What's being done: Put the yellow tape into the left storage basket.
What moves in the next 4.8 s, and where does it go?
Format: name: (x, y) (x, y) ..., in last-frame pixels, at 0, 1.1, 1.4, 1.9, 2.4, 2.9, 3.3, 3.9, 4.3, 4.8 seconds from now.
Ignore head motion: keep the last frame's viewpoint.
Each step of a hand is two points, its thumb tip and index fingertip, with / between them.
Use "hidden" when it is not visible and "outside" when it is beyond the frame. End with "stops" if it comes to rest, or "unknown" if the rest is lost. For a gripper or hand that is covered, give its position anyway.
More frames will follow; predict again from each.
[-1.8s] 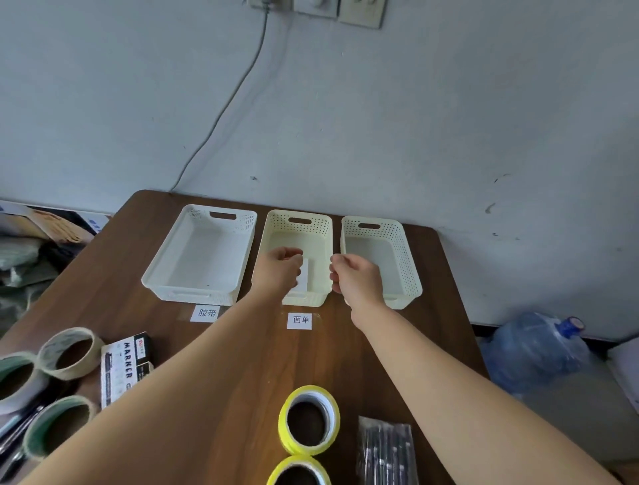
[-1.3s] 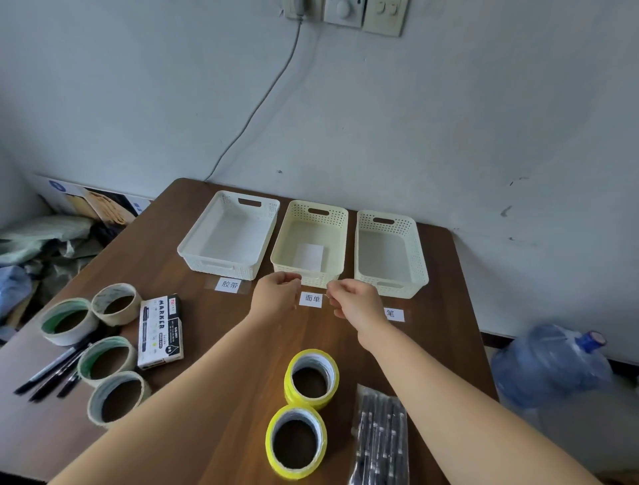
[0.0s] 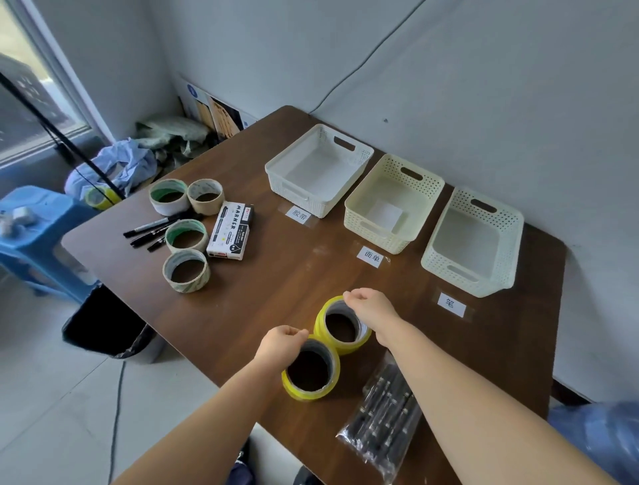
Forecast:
yellow tape roll: (342, 324) (341, 322) (336, 301) (331, 236) (310, 171) (323, 131) (335, 115) (337, 136) (332, 155) (331, 163)
yellow tape roll: (310, 368) (299, 353) (294, 331) (280, 264) (266, 200) (285, 166) (301, 158) (309, 170) (305, 183) (311, 189)
left hand: (306, 326)/(304, 333) (290, 313)/(281, 324) (288, 293)/(282, 297) (278, 232)/(270, 226) (257, 160)/(255, 155) (279, 125)/(276, 124) (293, 118)/(294, 125) (303, 136)/(305, 147) (303, 149)/(302, 162) (304, 161)/(300, 171)
right hand: (347, 291)/(351, 291) (337, 288)/(353, 298) (335, 271)/(340, 273) (335, 212)/(342, 204) (315, 147)/(330, 139) (330, 110)/(344, 106) (340, 94)/(350, 93) (339, 117)/(343, 125) (328, 135)/(331, 147) (328, 141)/(342, 153)

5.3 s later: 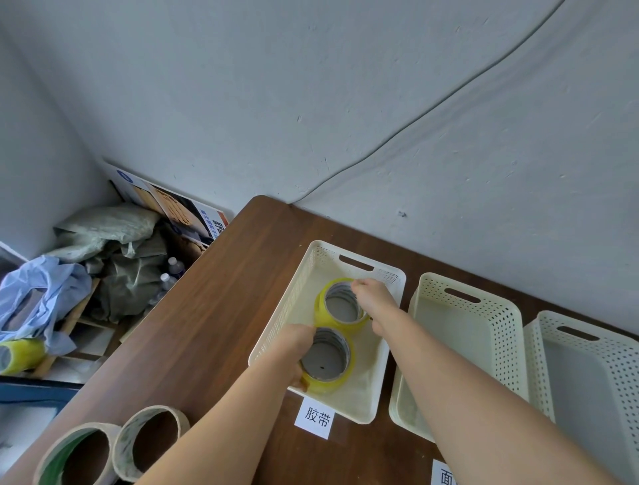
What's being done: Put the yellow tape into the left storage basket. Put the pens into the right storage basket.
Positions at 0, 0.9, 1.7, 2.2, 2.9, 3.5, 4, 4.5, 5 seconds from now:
left hand: (316, 329)/(311, 335) (314, 315)/(321, 316) (434, 307)/(447, 328) outside outside outside outside outside outside
right hand: (356, 281)/(353, 281) (364, 276)/(356, 276) (504, 322)/(486, 330) outside outside outside outside outside outside

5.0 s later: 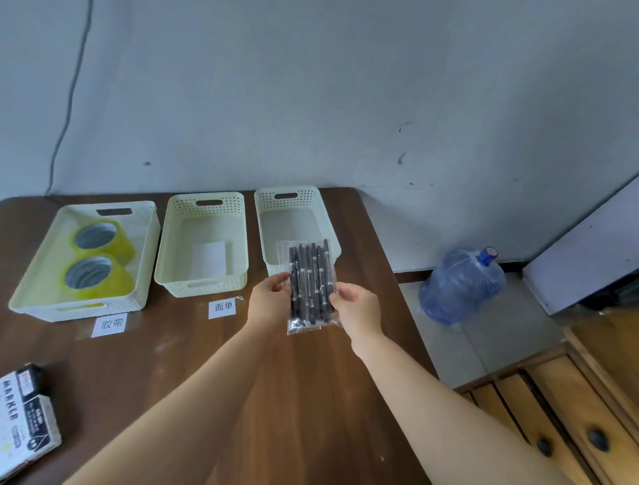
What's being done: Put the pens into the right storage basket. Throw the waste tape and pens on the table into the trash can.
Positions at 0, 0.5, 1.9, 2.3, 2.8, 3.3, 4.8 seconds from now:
clear bag of pens: (310, 285) (300, 227) (295, 243) (290, 245) stops
left hand: (287, 285)/(288, 273) (278, 226)/(277, 216) (281, 238)/(289, 233) (252, 203)/(258, 203) (121, 222)/(127, 221) outside outside
right hand: (333, 294)/(331, 285) (320, 231)/(322, 223) (308, 236)/(309, 236) (281, 207)/(281, 204) (179, 216)/(176, 218) outside outside

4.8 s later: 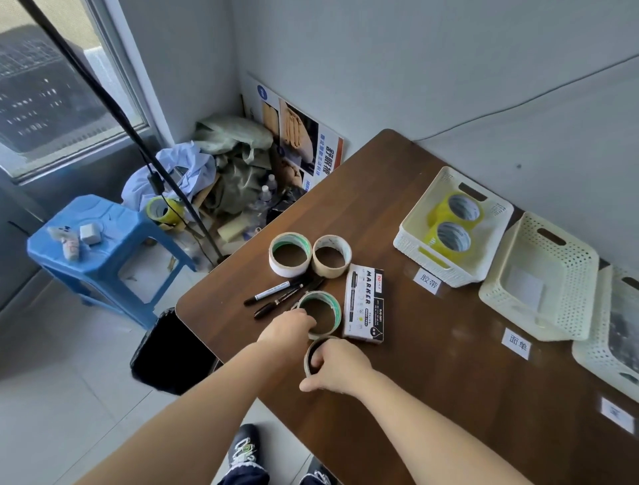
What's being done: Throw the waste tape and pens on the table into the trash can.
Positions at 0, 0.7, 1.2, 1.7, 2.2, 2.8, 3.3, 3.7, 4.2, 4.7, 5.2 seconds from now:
green-lined tape core: (318, 314) (244, 265) (95, 325) (100, 359) hidden hidden hidden hidden hidden hidden hidden
printed whitish tape core: (318, 358) (253, 322) (134, 321) (133, 338) hidden hidden hidden hidden hidden hidden hidden
white tape core with green lining: (291, 254) (291, 254) (291, 254) (291, 254) (291, 254) (292, 253) (283, 241) (184, 232) (113, 311) (115, 350) hidden
tan tape core: (332, 256) (332, 256) (332, 256) (332, 256) (332, 256) (329, 248) (325, 232) (215, 206) (126, 279) (136, 332) hidden
left hand: (299, 335)/(315, 322) (232, 264)/(242, 263) (82, 335)/(92, 325) (67, 313)/(82, 295) (174, 255)/(184, 246) (281, 254)/(290, 248) (278, 246)/(284, 247) (167, 226)/(172, 227) (97, 303)/(103, 299) (86, 282)/(88, 277) (218, 235)/(223, 231)
right hand: (302, 386)/(326, 376) (234, 322)/(250, 317) (126, 313)/(134, 306) (140, 304)/(137, 301) (195, 256)/(191, 257) (310, 257)/(315, 252) (322, 241)/(320, 239) (225, 207)/(222, 208) (140, 265)/(140, 266) (156, 263)/(151, 262) (251, 227)/(243, 228)

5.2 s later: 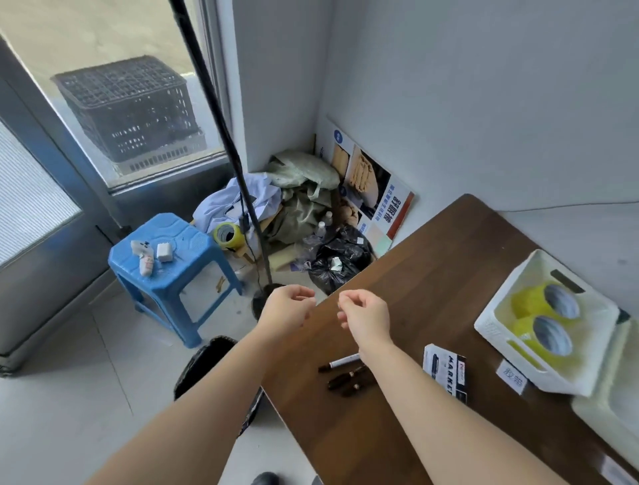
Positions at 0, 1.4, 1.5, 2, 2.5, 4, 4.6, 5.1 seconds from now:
pair of markers, white and black: (343, 369) (312, 332) (289, 325) (185, 370) hidden hidden hidden hidden
black marker pen: (357, 387) (341, 335) (315, 331) (214, 370) hidden hidden hidden hidden
marker box: (445, 372) (445, 372) (445, 372) (445, 372) (445, 372) (393, 336) (227, 337) (208, 384)
left hand: (311, 298)/(315, 294) (306, 358)/(305, 358) (286, 349)/(285, 352) (186, 388)/(193, 394) (188, 342)/(194, 331) (375, 334)/(380, 316) (207, 347)/(211, 332) (171, 351)/(175, 363)
right hand: (345, 296)/(337, 296) (334, 354)/(336, 356) (316, 351)/(319, 351) (230, 356)/(232, 366) (262, 329)/(259, 343) (409, 349)/(405, 333) (251, 328)/(246, 325) (230, 337)/(223, 348)

